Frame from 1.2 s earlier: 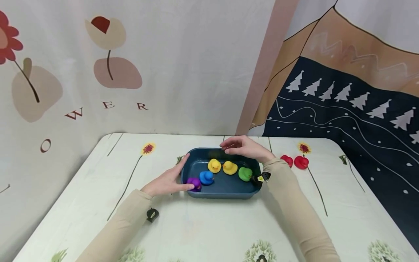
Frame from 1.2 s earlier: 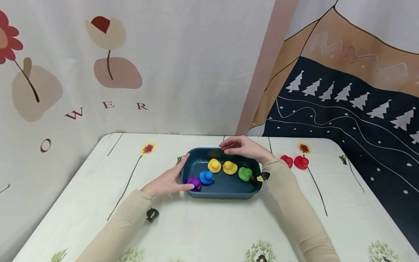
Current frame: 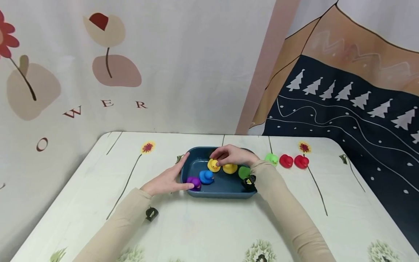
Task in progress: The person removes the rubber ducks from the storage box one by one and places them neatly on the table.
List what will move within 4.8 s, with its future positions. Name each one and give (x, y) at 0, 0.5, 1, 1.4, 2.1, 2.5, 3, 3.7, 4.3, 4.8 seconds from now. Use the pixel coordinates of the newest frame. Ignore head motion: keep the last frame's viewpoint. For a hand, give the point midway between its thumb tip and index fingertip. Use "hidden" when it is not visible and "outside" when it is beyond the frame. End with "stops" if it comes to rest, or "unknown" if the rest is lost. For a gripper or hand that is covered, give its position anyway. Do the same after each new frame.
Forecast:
yellow rubber duck: (213, 166) (212, 168) (211, 166) (213, 161) (229, 155) (245, 159) (263, 161) (288, 162) (304, 160) (313, 160)
right hand: (208, 162) (206, 167) (205, 165) (207, 160) (226, 153) (240, 157) (260, 158) (285, 161) (302, 158) (311, 158)

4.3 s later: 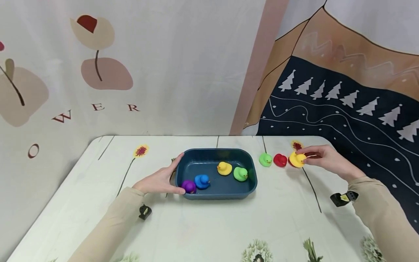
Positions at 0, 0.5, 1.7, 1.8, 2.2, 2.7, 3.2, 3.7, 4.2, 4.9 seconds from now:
yellow rubber duck: (297, 159) (306, 159) (310, 159) stops
right hand: (295, 157) (304, 157) (307, 157) (306, 157) (305, 159) (304, 158) (309, 152) (300, 151) (284, 154) (263, 159)

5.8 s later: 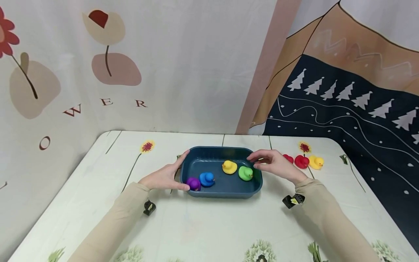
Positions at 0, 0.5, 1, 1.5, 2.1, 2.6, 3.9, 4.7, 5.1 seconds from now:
yellow rubber duck: (229, 167) (229, 167) (229, 167) (227, 167) (224, 171) (224, 172) (239, 168) (256, 164) (266, 163)
right hand: (246, 163) (234, 163) (225, 164) (221, 165) (217, 170) (217, 171) (233, 167) (252, 163) (261, 161)

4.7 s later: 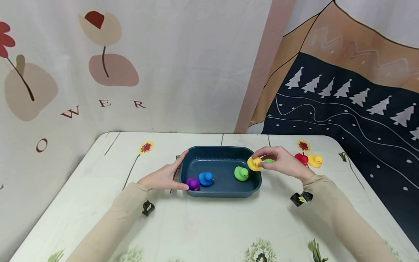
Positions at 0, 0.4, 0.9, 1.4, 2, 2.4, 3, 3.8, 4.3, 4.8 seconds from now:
yellow rubber duck: (255, 163) (264, 162) (273, 164) (275, 170) stops
right hand: (250, 161) (260, 160) (270, 162) (272, 168) (273, 172) (273, 173) (270, 166) (254, 164) (244, 165) (234, 164)

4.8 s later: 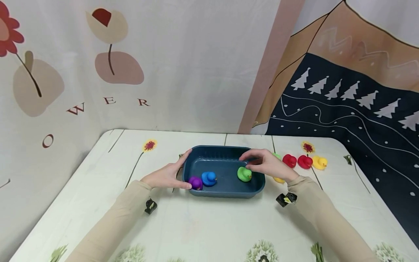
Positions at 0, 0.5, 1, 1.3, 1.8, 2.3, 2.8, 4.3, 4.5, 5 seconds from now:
green rubber duck: (244, 174) (243, 175) (234, 177) (233, 177) (232, 171) (235, 164) (245, 160) (291, 164) (293, 167) (298, 173)
right hand: (238, 164) (230, 172) (228, 176) (224, 177) (224, 171) (228, 164) (239, 159) (285, 162) (288, 164) (293, 171)

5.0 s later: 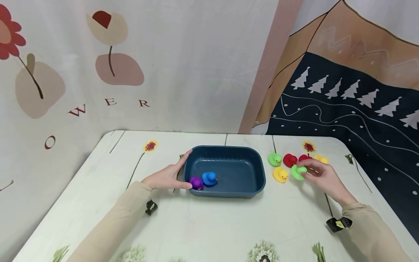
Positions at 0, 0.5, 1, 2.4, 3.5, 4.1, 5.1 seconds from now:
right hand: (293, 170) (293, 173) (293, 175) (285, 164) (243, 164) (225, 172) (207, 175)

